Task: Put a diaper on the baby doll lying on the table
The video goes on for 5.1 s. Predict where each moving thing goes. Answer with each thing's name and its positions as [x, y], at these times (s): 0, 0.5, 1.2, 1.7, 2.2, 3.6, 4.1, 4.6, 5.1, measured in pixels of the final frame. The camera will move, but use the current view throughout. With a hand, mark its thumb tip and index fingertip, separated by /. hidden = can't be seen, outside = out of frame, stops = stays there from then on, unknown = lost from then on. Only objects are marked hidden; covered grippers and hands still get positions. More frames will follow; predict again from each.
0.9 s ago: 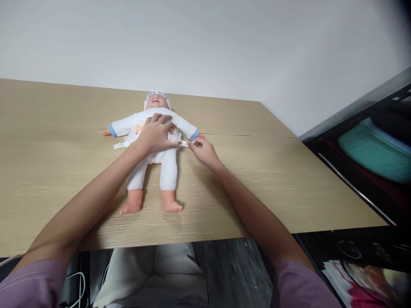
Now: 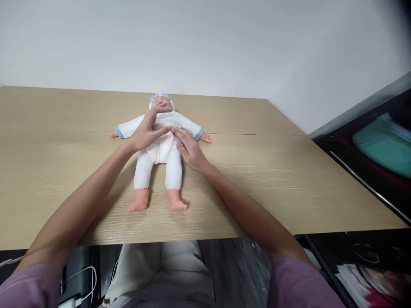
left hand: [173, 131]/[171, 114] [133, 145]/[129, 142] [145, 123]/[140, 134] [151, 125]/[146, 129] [141, 133]/[140, 137] [156, 160]/[152, 158] [158, 159]/[149, 153] [156, 157]/[150, 155] [150, 152]/[137, 144]
right hand: [177, 144]/[169, 131] [172, 128]/[169, 120] [143, 138]/[145, 119] [150, 127]/[147, 118] [165, 141]/[153, 138] [165, 168]/[166, 162] [168, 160]/[174, 159] [167, 159]/[172, 162] [173, 161]/[173, 158]

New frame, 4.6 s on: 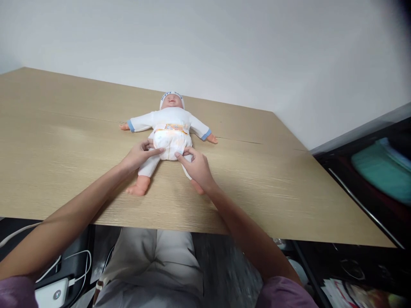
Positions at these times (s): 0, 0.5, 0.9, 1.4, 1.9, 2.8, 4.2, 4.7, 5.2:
baby doll in white outfit: [171, 135] [171, 135] [171, 135] [188, 161] outside outside outside outside outside
white diaper with orange print: [171, 142] [171, 141] [171, 142] [195, 170] outside outside hidden hidden [170, 229]
left hand: [166, 149]/[159, 148] [160, 144]/[148, 136] [149, 126]/[141, 118] [153, 151]/[138, 145] unknown
right hand: [176, 153]/[179, 157] [181, 155]/[181, 153] [195, 133]/[199, 123] [205, 137]/[199, 126] [182, 264]/[166, 245] [192, 253]/[189, 250] unknown

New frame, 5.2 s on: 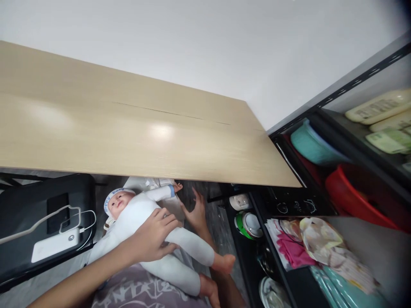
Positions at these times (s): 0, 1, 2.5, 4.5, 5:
baby doll in white outfit: [152, 234] [149, 249] [166, 133] [164, 115] [164, 115]
white diaper with orange print: [161, 187] hidden hidden hidden [166, 204]
left hand: [178, 248]/[182, 231] [116, 257]/[107, 236] [145, 117]/[139, 112] unknown
right hand: [182, 201]/[190, 187] [149, 210]/[147, 199] [187, 126]/[190, 123] unknown

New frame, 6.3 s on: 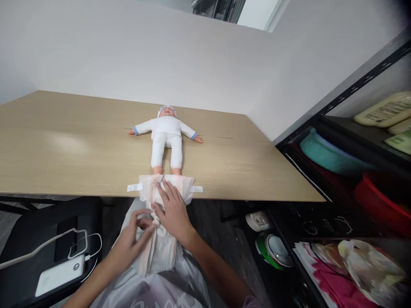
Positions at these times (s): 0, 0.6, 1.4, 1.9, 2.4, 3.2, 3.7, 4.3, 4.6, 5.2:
baby doll in white outfit: [167, 137] [167, 137] [175, 122] [173, 120] [168, 128] [165, 133] stops
white diaper with orange print: [162, 218] [161, 202] [169, 192] [167, 174] [165, 155] [165, 155] [164, 152] [167, 135] [167, 139] [170, 138]
left hand: [151, 224]/[148, 213] [158, 167]/[180, 166] [178, 127]/[178, 120] [176, 124]/[176, 120] [176, 140]/[183, 134] [144, 158]/[159, 159] [155, 161]/[155, 160] [162, 120]/[159, 123] [163, 123]/[160, 128] [171, 121]/[171, 121]
right hand: [154, 203]/[156, 184] [156, 202]/[156, 184] [162, 165]/[159, 155] unknown

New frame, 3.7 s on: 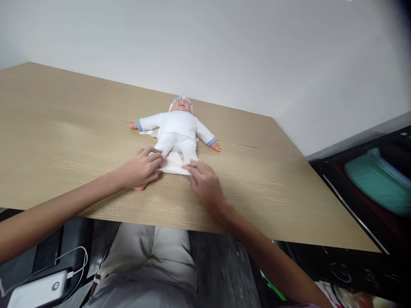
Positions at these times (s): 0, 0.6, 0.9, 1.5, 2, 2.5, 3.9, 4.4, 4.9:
white diaper with orange print: [173, 163] [177, 136] [177, 142] [182, 141] [177, 145] [175, 145] [176, 141] [170, 143] [169, 142]
left hand: [160, 172]/[160, 170] [174, 116]/[170, 118] [175, 121]/[170, 125] [187, 120]/[186, 119] [197, 142]/[196, 135] [196, 142]/[196, 135] [165, 127]/[161, 124] [152, 126]/[147, 128] [150, 130]/[140, 132]
right hand: [190, 174]/[180, 169] [190, 122]/[189, 127] [190, 125]/[190, 133] [199, 145]/[199, 143] [194, 147]/[199, 145] [191, 147]/[195, 145] [192, 139]/[188, 128] [164, 128]/[163, 125] [158, 133]/[162, 122]

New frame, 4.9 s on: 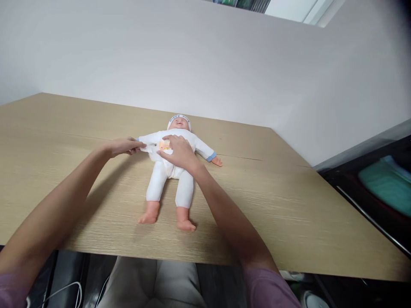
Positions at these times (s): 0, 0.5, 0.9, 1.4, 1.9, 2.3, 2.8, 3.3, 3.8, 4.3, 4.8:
left hand: [150, 150]/[140, 152] [169, 136]/[167, 141] [166, 142]/[162, 144] [172, 179]/[167, 185] [171, 176]/[163, 178] [170, 176]/[170, 176] [170, 174]/[157, 166] [173, 175]/[166, 168] [173, 173]/[166, 173] [173, 172]/[166, 171] [172, 169]/[171, 168]
right hand: [158, 152]/[162, 141] [168, 142]/[164, 135] [173, 143]/[168, 136] [173, 189]/[177, 187] [176, 180]/[177, 177] [176, 183]/[176, 176] [178, 177]/[185, 170] [177, 180]/[179, 177] [171, 186]/[176, 176] [181, 174]/[187, 174] [182, 170]/[184, 177]

